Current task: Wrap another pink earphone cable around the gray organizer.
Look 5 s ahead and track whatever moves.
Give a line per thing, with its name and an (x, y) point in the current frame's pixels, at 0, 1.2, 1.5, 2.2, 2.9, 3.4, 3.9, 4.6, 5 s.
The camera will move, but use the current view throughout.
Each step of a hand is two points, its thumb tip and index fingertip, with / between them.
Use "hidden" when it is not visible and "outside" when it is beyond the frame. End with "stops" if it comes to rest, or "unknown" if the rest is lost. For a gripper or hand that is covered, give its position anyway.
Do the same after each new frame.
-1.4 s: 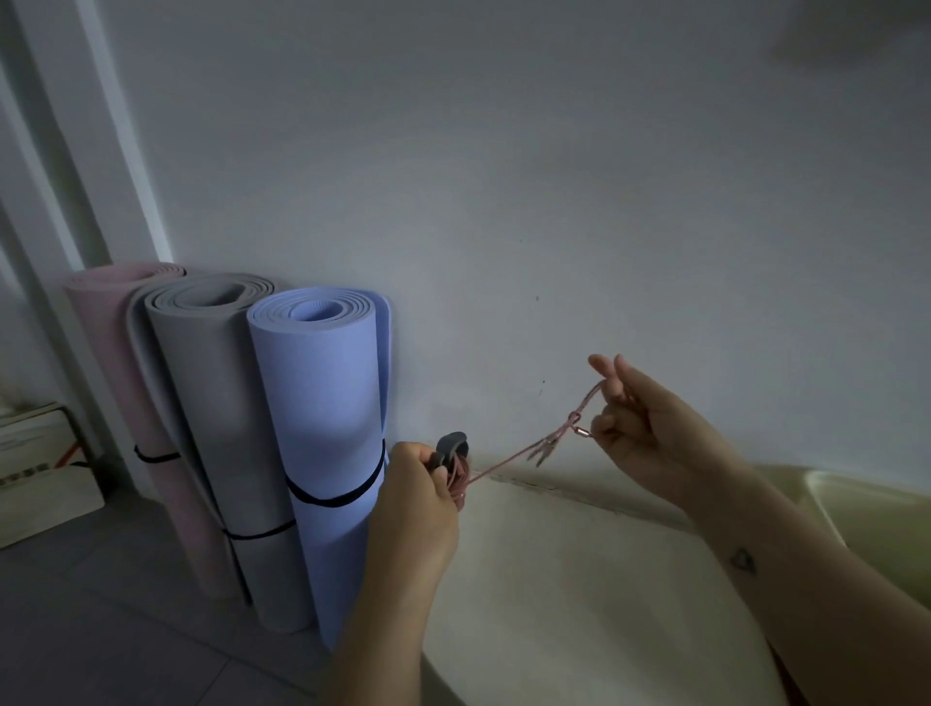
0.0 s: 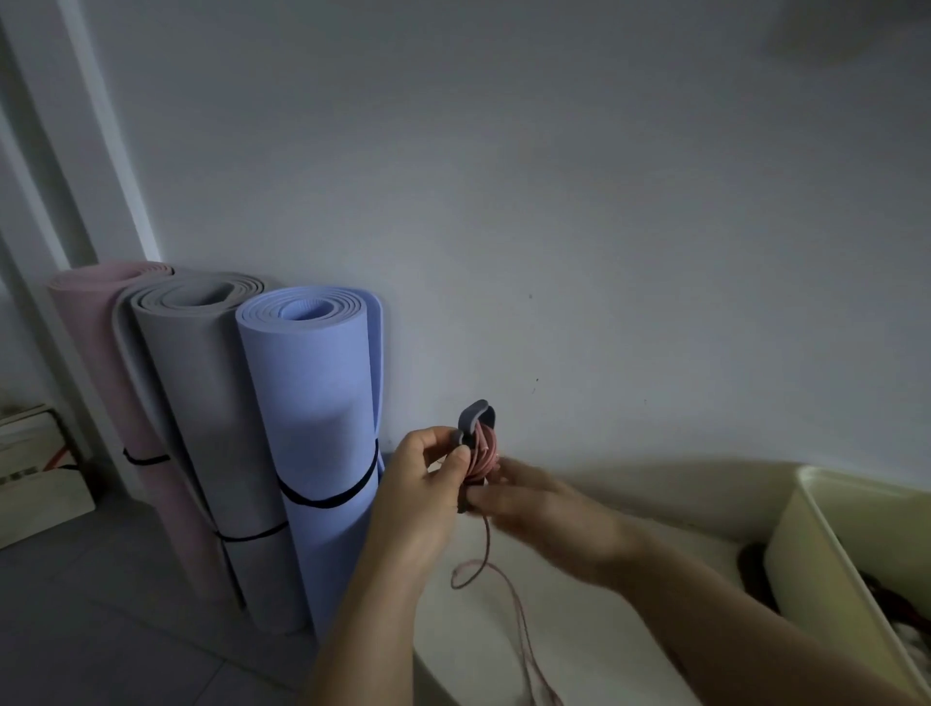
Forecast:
gray cable organizer: (476, 448) (535, 472) (517, 458) (451, 426) (456, 431) (442, 428) (497, 460) (501, 472) (494, 465)
pink earphone cable: (483, 457) (540, 472) (518, 458) (455, 429) (460, 438) (448, 440) (493, 464) (497, 460) (490, 456)
left hand: (461, 442)/(467, 431) (519, 462)/(534, 453) (501, 444)/(516, 426) (483, 407)/(471, 408) (441, 411)/(472, 412) (432, 409)/(460, 406) (491, 428)/(521, 433) (510, 460)/(524, 446) (513, 455)/(514, 433)
right hand: (460, 495)/(446, 469) (526, 422)/(527, 446) (511, 424)/(499, 448) (483, 416)/(466, 430) (496, 444)/(489, 455) (478, 473)/(482, 488) (518, 453)/(515, 446) (520, 444)/(526, 446) (517, 438)/(522, 433)

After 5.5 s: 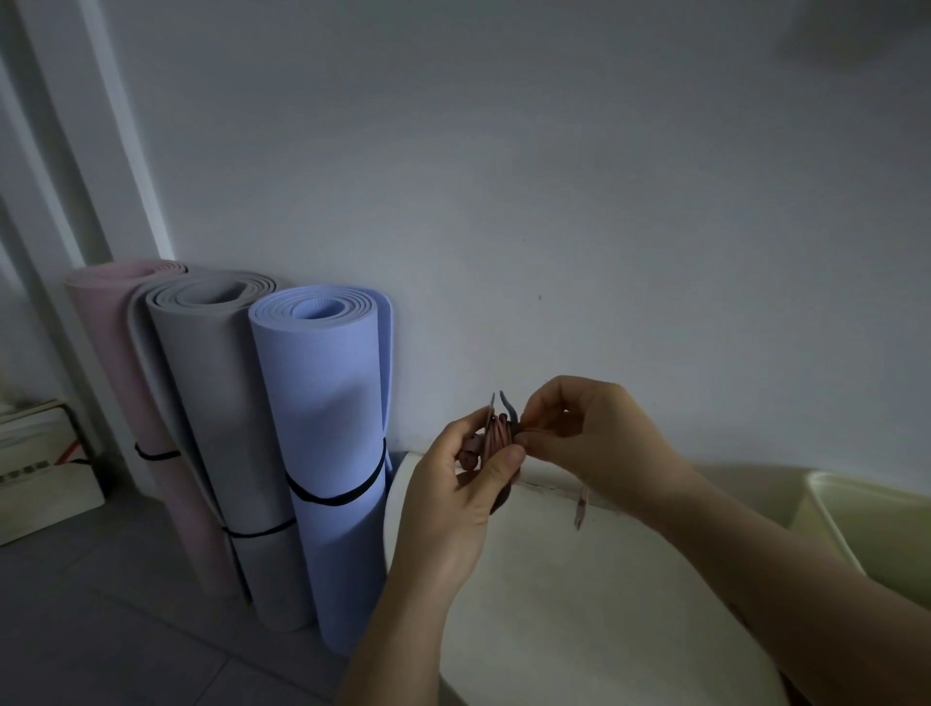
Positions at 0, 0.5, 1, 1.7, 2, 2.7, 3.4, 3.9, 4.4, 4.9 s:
gray cable organizer: (500, 444) (489, 440) (474, 439) (519, 458) (534, 467) (476, 446) (463, 455) (501, 466) (518, 475) (494, 459)
pink earphone cable: (498, 438) (483, 427) (476, 444) (512, 455) (534, 455) (473, 441) (463, 459) (491, 471) (510, 462) (486, 451)
left hand: (522, 442)/(503, 403) (495, 427)/(504, 413) (462, 417)/(494, 419) (507, 427)/(539, 437) (534, 451)/(545, 440) (486, 434)/(495, 426) (474, 433)/(482, 427) (500, 440)/(531, 431) (529, 467)/(554, 447) (520, 470)/(527, 430)
right hand: (513, 439)/(521, 429) (513, 438)/(496, 432) (507, 469)/(481, 446) (539, 448)/(554, 450) (547, 423)/(552, 422) (534, 502)/(489, 492) (514, 497)/(487, 480) (540, 434)/(539, 437) (532, 438)/(523, 444) (514, 462)/(495, 469)

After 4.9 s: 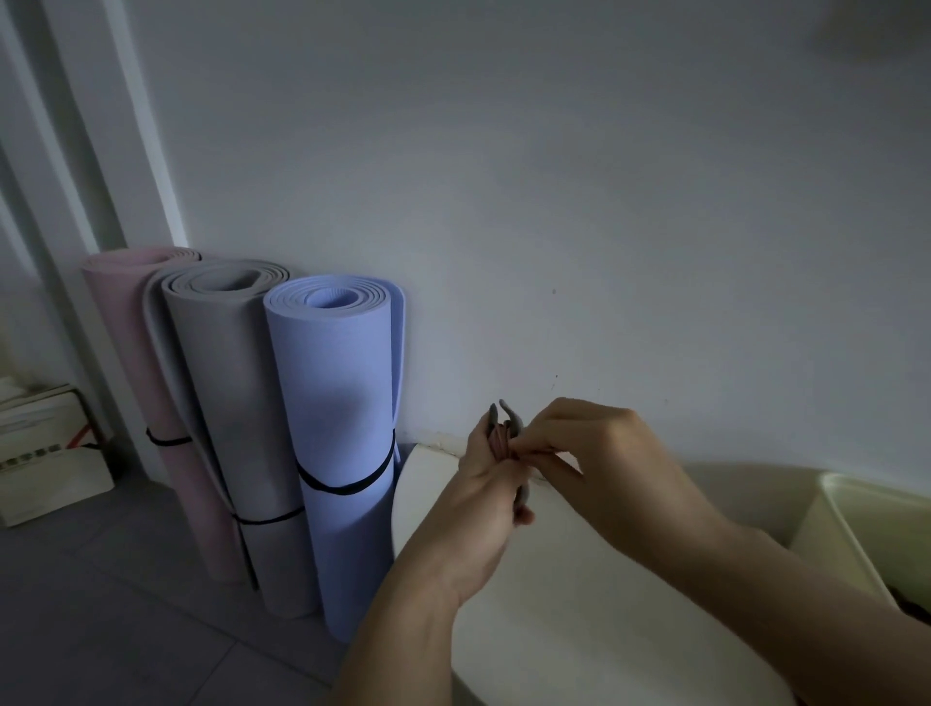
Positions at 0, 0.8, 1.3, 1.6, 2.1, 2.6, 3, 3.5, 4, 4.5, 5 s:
gray cable organizer: (508, 451) (495, 435) (494, 426) (484, 423) (486, 419) (484, 416) (482, 407) (484, 412) (515, 431) (524, 437) (622, 478)
pink earphone cable: (500, 443) (480, 422) (479, 418) (477, 420) (480, 419) (479, 416) (477, 405) (480, 409) (499, 419) (509, 425) (609, 465)
left hand: (533, 463)/(541, 423) (503, 417)/(504, 408) (513, 414)/(517, 407) (521, 421)/(508, 401) (511, 434)/(501, 385) (518, 432)/(504, 383) (504, 414)/(506, 386) (508, 417)/(505, 386) (519, 414)/(548, 411) (530, 437)/(555, 421) (633, 460)/(661, 462)
right hand: (529, 454)/(510, 460) (519, 463)/(511, 447) (522, 446)/(520, 446) (508, 447)/(517, 448) (512, 452)/(524, 451) (513, 437)/(524, 426) (510, 424)/(514, 425) (516, 421)/(516, 429) (537, 429)/(533, 423) (543, 437)/(549, 434) (654, 477)/(654, 451)

